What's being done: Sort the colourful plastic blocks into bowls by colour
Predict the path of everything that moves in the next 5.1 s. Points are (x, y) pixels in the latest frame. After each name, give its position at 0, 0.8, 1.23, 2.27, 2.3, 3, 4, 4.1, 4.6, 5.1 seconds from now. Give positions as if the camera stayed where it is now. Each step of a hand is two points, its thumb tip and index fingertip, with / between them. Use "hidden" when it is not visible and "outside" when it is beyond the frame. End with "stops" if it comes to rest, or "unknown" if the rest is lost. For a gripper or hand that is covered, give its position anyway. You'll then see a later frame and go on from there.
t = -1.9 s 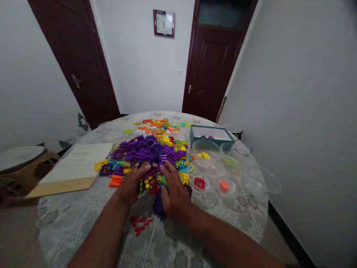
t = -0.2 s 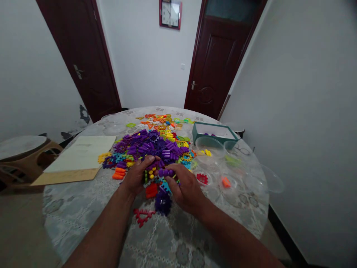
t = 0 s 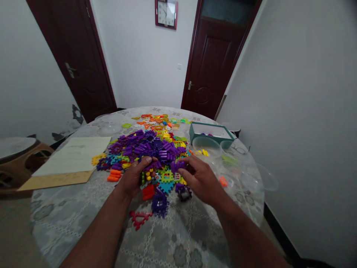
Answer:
yellow tube block: (149, 175) (152, 184) (153, 188) (150, 177) (150, 177) (151, 183) (152, 172) (151, 171) (156, 171) (157, 172)
bunch of lime green flat pieces: (143, 177) (146, 186) (146, 184) (144, 179) (144, 179) (146, 184) (146, 175) (146, 175) (151, 172) (151, 171)
left hand: (153, 160)/(156, 161) (160, 166)/(163, 171) (163, 171)/(164, 175) (151, 157)/(157, 162) (151, 157)/(158, 162) (149, 159)/(164, 170) (151, 164)/(157, 160) (151, 162)/(157, 160) (155, 159)/(160, 161) (156, 160)/(161, 163)
right hand: (181, 170)/(177, 164) (182, 147)/(179, 146) (170, 161)/(167, 157) (218, 156)/(218, 157) (218, 154)/(218, 154) (165, 171)/(159, 167) (196, 141)/(194, 138) (180, 161)/(176, 157) (157, 181)/(154, 180) (161, 180)/(160, 180)

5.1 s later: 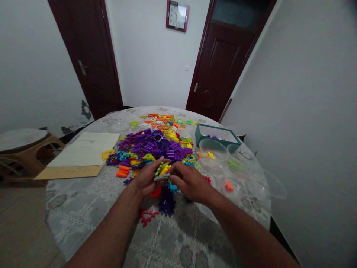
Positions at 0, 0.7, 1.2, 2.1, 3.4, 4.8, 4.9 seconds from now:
grey square window piece: (162, 178) (180, 154) (188, 126) (184, 133) stops
bunch of lime green flat pieces: (160, 169) (159, 167) (159, 166) (164, 166) (174, 169) (237, 163) (237, 163)
left hand: (165, 159)/(169, 161) (160, 155)/(163, 156) (159, 155)/(161, 154) (162, 160)/(162, 153) (169, 161)/(164, 161) stops
right hand: (171, 178)/(170, 178) (180, 152)/(180, 149) (189, 124)/(188, 120) (179, 169)/(177, 170) (181, 174)/(180, 175) (250, 159)/(242, 154) (238, 175)/(230, 169)

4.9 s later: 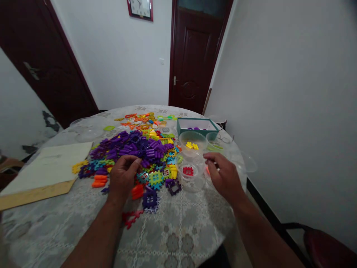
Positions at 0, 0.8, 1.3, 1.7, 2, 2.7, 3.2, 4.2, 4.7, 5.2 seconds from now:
lime green gear piece: (156, 178) (156, 178) (156, 178) (156, 178) (152, 178) (143, 178) (146, 173) (145, 170) (142, 169) (145, 170)
red-orange tube block: (138, 191) (133, 190) hidden hidden hidden hidden hidden hidden (148, 179) hidden
dark purple square panel: (150, 199) (143, 209) (143, 209) (143, 205) (144, 203) hidden hidden hidden hidden hidden
left hand: (141, 161)/(139, 162) (148, 218)/(139, 188) (149, 214)/(139, 184) (149, 208)/(140, 184) (150, 209)/(141, 184) (152, 196)/(150, 176) (152, 187)/(150, 174) (147, 178)/(143, 171) (134, 167)/(135, 164) (139, 165)/(142, 162)
right hand: (210, 161)/(203, 157) (165, 204)/(155, 193) (170, 192)/(168, 177) (167, 197)/(161, 189) (166, 192)/(161, 176) (160, 190)/(154, 183) (156, 188)/(152, 193) (155, 186)/(151, 178) unknown

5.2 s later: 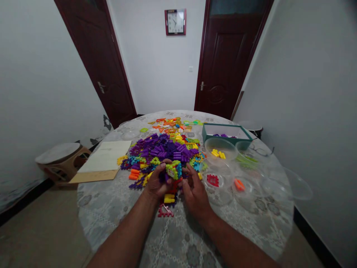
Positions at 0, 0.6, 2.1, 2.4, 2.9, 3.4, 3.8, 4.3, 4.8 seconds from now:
lime green gear piece: (172, 170) (160, 164) (171, 170) (173, 163) (182, 168) (181, 173) (185, 174) (187, 167) (245, 152)
red-orange tube block: hidden hidden hidden (166, 173) (174, 176) (173, 181) (173, 181) (173, 179) (170, 171)
grey square window piece: hidden hidden (172, 179) (208, 164) (255, 146) hidden hidden hidden hidden
left hand: (167, 164)/(169, 162) (154, 162)/(158, 158) (165, 166)/(169, 162) (168, 167)/(172, 162) (173, 171)/(181, 165) (172, 173)/(181, 169) (171, 170)/(183, 168) (171, 169)/(181, 166) (169, 163)/(176, 161)

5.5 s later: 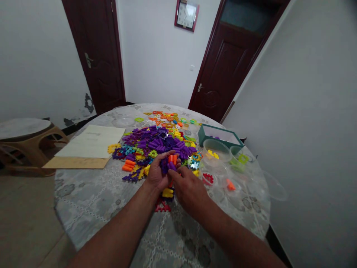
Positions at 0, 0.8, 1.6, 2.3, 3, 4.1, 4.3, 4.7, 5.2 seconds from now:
red-orange tube block: (173, 159) (173, 161) (177, 165) (236, 178) (239, 187) stops
dark purple square panel: (164, 167) (165, 165) (168, 166) (173, 164) (179, 167) hidden hidden hidden hidden
dark purple open square frame: hidden hidden hidden hidden hidden hidden (176, 167) (180, 164) (211, 130)
purple tube block: (172, 167) (211, 134) hidden hidden hidden hidden hidden hidden hidden
left hand: (168, 154)/(173, 152) (166, 152)/(172, 153) (170, 152)/(178, 153) (173, 151)/(178, 158) (178, 156)/(184, 160) (182, 165)/(180, 156) (181, 169)/(184, 160) (182, 168)/(184, 158) (174, 157)/(173, 154)
right hand: (175, 181)/(168, 174) (210, 140)/(207, 135) (178, 169)/(176, 161) (230, 174)/(230, 165) (178, 171)/(174, 161) (197, 146)/(194, 144) (180, 166)/(177, 166) (185, 166)/(180, 165) (217, 128)/(215, 126)

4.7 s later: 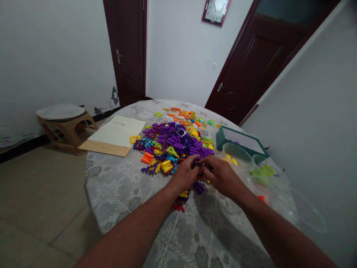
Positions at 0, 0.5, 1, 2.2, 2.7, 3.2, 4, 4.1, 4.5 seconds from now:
dark purple open square frame: (198, 164) (233, 132) hidden hidden hidden hidden hidden hidden hidden
purple tube block: (199, 187) (199, 187) (199, 186) (188, 179) (184, 184) hidden hidden hidden hidden
left hand: (200, 169)/(203, 158) (193, 157)/(193, 153) (188, 154)/(189, 149) (184, 197)/(186, 168) (187, 193)/(188, 169) (187, 193)/(192, 172) (189, 194)/(191, 177) (189, 194)/(192, 177) (186, 193)/(193, 179)
right hand: (205, 168)/(198, 166) (242, 132)/(238, 129) (206, 185)/(198, 174) (200, 179)/(201, 166) (194, 184)/(193, 167) (193, 186)/(191, 171) (194, 189)/(187, 182) (194, 190)/(187, 184) (194, 189)/(188, 189)

